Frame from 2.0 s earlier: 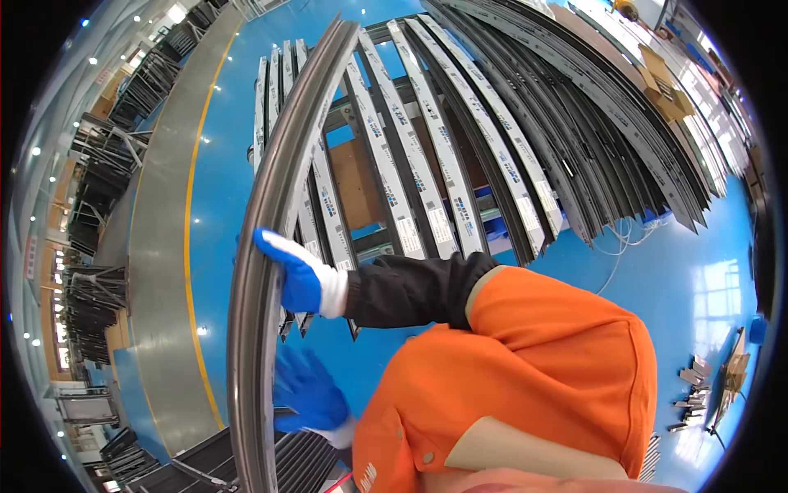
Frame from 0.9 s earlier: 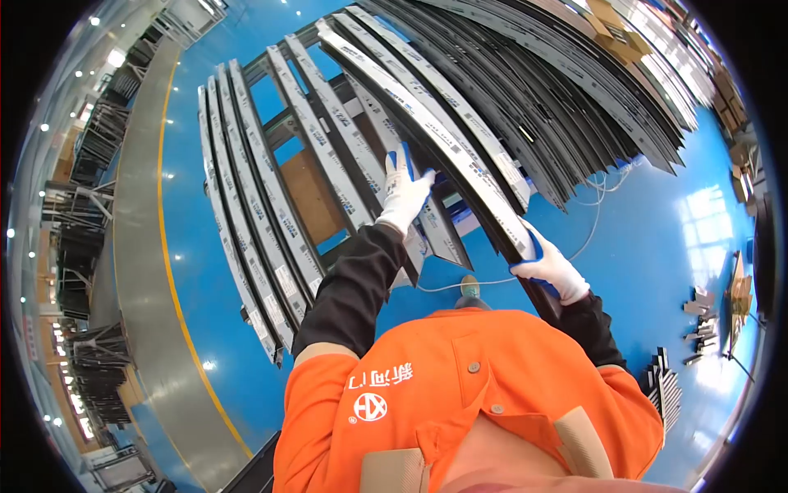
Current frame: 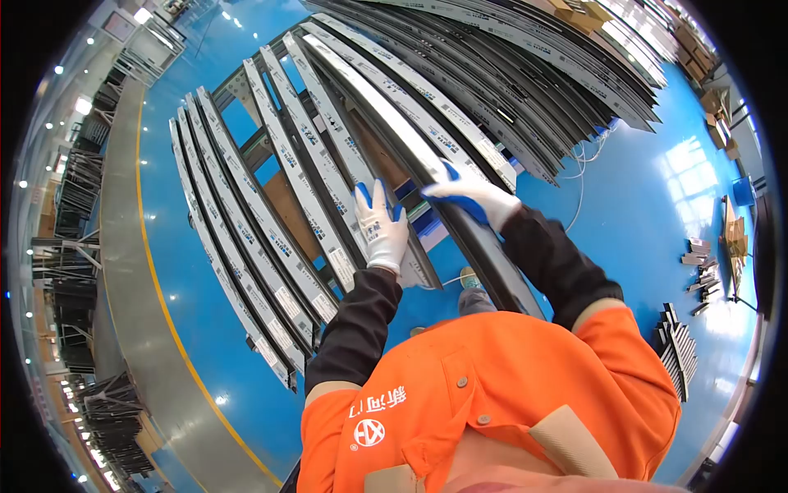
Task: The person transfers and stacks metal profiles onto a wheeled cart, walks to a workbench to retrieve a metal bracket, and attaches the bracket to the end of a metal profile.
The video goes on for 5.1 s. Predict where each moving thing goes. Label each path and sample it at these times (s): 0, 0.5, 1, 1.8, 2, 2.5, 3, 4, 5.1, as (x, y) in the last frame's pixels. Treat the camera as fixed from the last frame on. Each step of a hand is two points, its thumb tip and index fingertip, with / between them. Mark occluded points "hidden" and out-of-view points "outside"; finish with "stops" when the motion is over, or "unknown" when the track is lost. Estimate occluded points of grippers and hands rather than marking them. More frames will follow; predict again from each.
long dark metal profile with white film: (421, 163) (387, 136) (391, 163) (377, 140) (370, 137) (397, 152) (409, 155) (367, 124) (367, 124)
long dark metal profile with white film: (347, 150) (358, 155) (357, 174) (351, 153) (344, 146) (367, 170) (385, 170) (347, 141) (347, 141)
long dark metal profile with white film: (314, 148) (314, 148) (314, 148) (314, 148) (314, 148) (314, 148) (314, 148) (330, 175) (338, 169)
long dark metal profile with white film: (284, 155) (284, 155) (284, 155) (284, 155) (284, 155) (284, 155) (284, 155) (302, 196) (311, 193)
left hand: (398, 215)/(377, 181) (430, 241)/(391, 219) (419, 242)/(395, 230) (437, 245)/(391, 242) (437, 249)/(392, 243) (436, 245)/(396, 238) (443, 254)/(409, 226) (368, 277)/(330, 273) (390, 281)/(378, 272)
right hand: (434, 192)/(428, 181) (416, 195)/(421, 159) (462, 227)/(459, 226) (448, 250)/(458, 212) (449, 250)/(459, 215) (462, 253)/(448, 224) (459, 253)/(442, 229) (373, 267)/(373, 234) (403, 268)/(406, 249)

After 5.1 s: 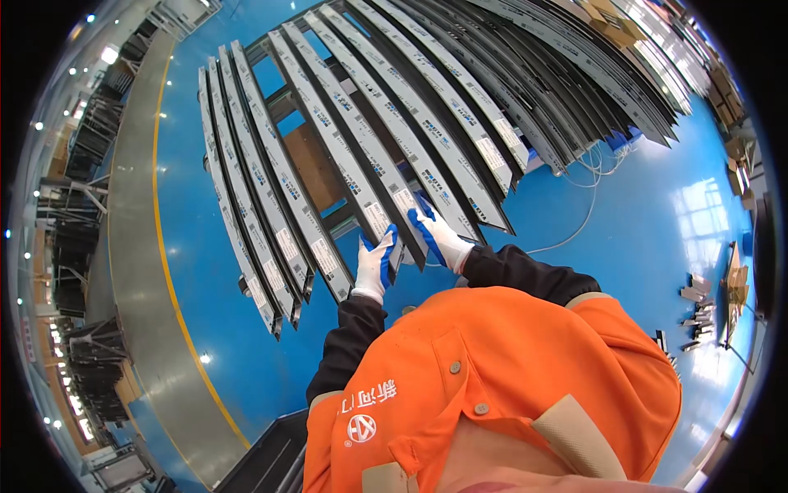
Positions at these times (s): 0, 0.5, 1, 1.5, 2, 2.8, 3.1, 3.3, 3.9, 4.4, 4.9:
long dark metal profile with white film: (358, 131) (351, 117) (351, 117) (351, 117) (335, 121) (343, 137) (343, 137) (343, 137) hidden hidden hidden
long dark metal profile with white film: (331, 139) (335, 130) (322, 115) (327, 120) (326, 133) (338, 138) (338, 138) (338, 138) hidden hidden hidden
long dark metal profile with white film: (275, 157) (275, 157) (275, 157) (275, 157) (275, 157) (259, 189) (276, 217) (290, 248) (394, 336) (271, 445) (213, 378)
left hand: (393, 235)/(382, 228) (412, 249)/(405, 223) (400, 249)/(396, 237) (403, 247)/(377, 231) (353, 273)/(320, 248) (298, 387)/(289, 375) (287, 372)/(282, 361) (301, 357)/(305, 343) (368, 354)/(377, 324) (330, 480)/(325, 425) (208, 387)/(207, 357)
right hand: (409, 222)/(414, 207) (462, 134)/(465, 104) (440, 64)/(460, 65) (430, 70)/(448, 64) (348, 151)/(337, 115) (304, 224)/(304, 189) (345, 263)/(340, 229) (376, 328)/(385, 292) (453, 446)/(478, 439) (348, 403)/(335, 389) (249, 392)/(220, 371)

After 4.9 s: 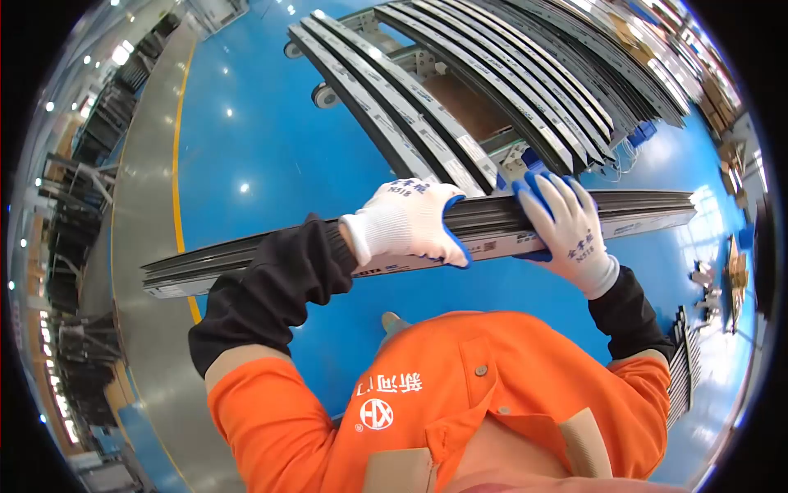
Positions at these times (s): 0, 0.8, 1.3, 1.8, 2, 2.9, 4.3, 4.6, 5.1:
long dark metal profile with white film: (474, 230) (453, 60) (449, 66) stops
long dark metal profile with white film: (419, 99) (419, 99) (419, 99) (390, 76) (379, 73) outside (438, 91) stops
long dark metal profile with white film: (396, 108) (396, 108) (396, 108) (396, 108) (396, 108) (396, 108) (401, 89) (390, 79) (383, 91)
long dark metal profile with white film: (372, 120) (372, 120) (372, 120) (372, 120) (372, 120) (372, 120) (372, 120) (353, 106) (355, 103)
left hand: (452, 254)/(451, 210) (226, 176)/(228, 179) (252, 149)/(254, 150) (334, 52)/(349, 43) (336, 42)/(349, 32) outside (366, 42)/(372, 39) (353, 75)/(363, 64) (353, 75)/(366, 58)
right hand: (527, 242)/(528, 190) (450, 68)/(459, 50) (434, 61)/(443, 46) (367, 85)/(379, 69) (373, 60)/(377, 40) outside (413, 91)/(427, 67) (398, 83)/(411, 62) (394, 103)/(414, 92)

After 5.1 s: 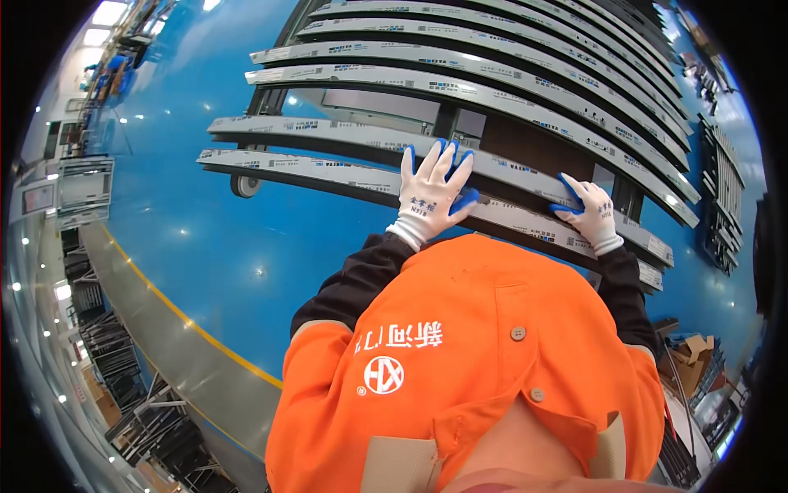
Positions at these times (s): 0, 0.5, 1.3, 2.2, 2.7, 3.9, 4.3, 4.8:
long dark metal profile with white film: (474, 164) (499, 180) (514, 182) (122, 34) (658, 94) (451, 203) (417, 184) (420, 180)
long dark metal profile with white film: (458, 206) (487, 218) (494, 211) (96, 72) (554, 28) (463, 162) (445, 138) (449, 135)
left hand: (467, 195)/(468, 156) (444, 211)/(463, 186) (443, 212)/(456, 184) unknown
right hand: (558, 208)/(564, 173) (552, 272)/(557, 250) (548, 237)/(532, 222) (573, 174)/(567, 117) (656, 196)/(729, 135) (551, 216)/(547, 175) (531, 190)/(523, 151) (532, 181)/(523, 143)

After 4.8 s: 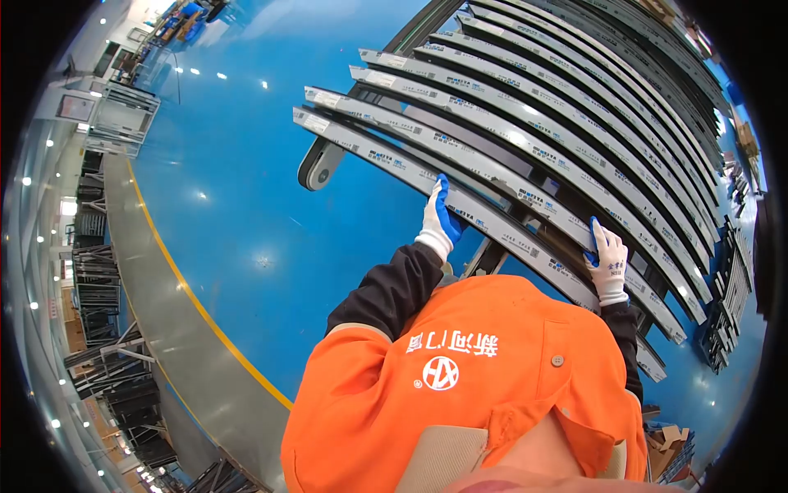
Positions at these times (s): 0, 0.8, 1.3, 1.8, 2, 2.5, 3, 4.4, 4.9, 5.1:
long dark metal profile with white film: (488, 223) (501, 239) (515, 225) (500, 223) (498, 220) (532, 211) (532, 211) hidden hidden hidden
long dark metal profile with white film: (511, 187) (503, 204) (524, 192) (511, 192) (510, 189) (543, 182) (543, 182) hidden hidden hidden
blue and white work glove: hidden hidden hidden hidden hidden hidden (612, 463) (738, 317) (752, 262) (756, 227)
left hand: (440, 180)/(445, 176) (384, 138)/(397, 138) (409, 149)/(416, 145) (397, 149)/(406, 145) (399, 153)/(405, 147) (440, 227)/(431, 200) (635, 440)/(644, 436) (741, 292)/(739, 284) (753, 261)/(748, 261) unknown
right hand: (590, 254)/(595, 220) (576, 301)/(585, 255) (584, 298)/(583, 261) (577, 297)/(581, 258) (580, 301)/(595, 262) (577, 382)/(588, 350) (617, 455)/(622, 435) (742, 320)/(738, 320) (753, 265)/(750, 263) (754, 237)/(752, 231)

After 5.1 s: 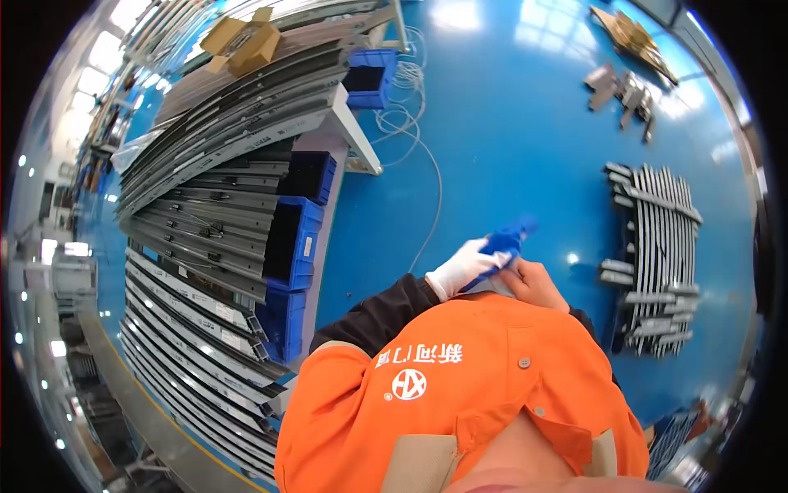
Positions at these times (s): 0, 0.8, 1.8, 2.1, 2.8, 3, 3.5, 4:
blue and white work glove: (502, 246) (260, 62) hidden hidden hidden hidden hidden hidden
left hand: (512, 258)/(507, 266) (261, 53)/(236, 60) outside outside outside outside outside outside
right hand: (499, 273)/(498, 257) (523, 95)/(523, 94) outside (523, 9)/(525, 13) outside outside outside outside

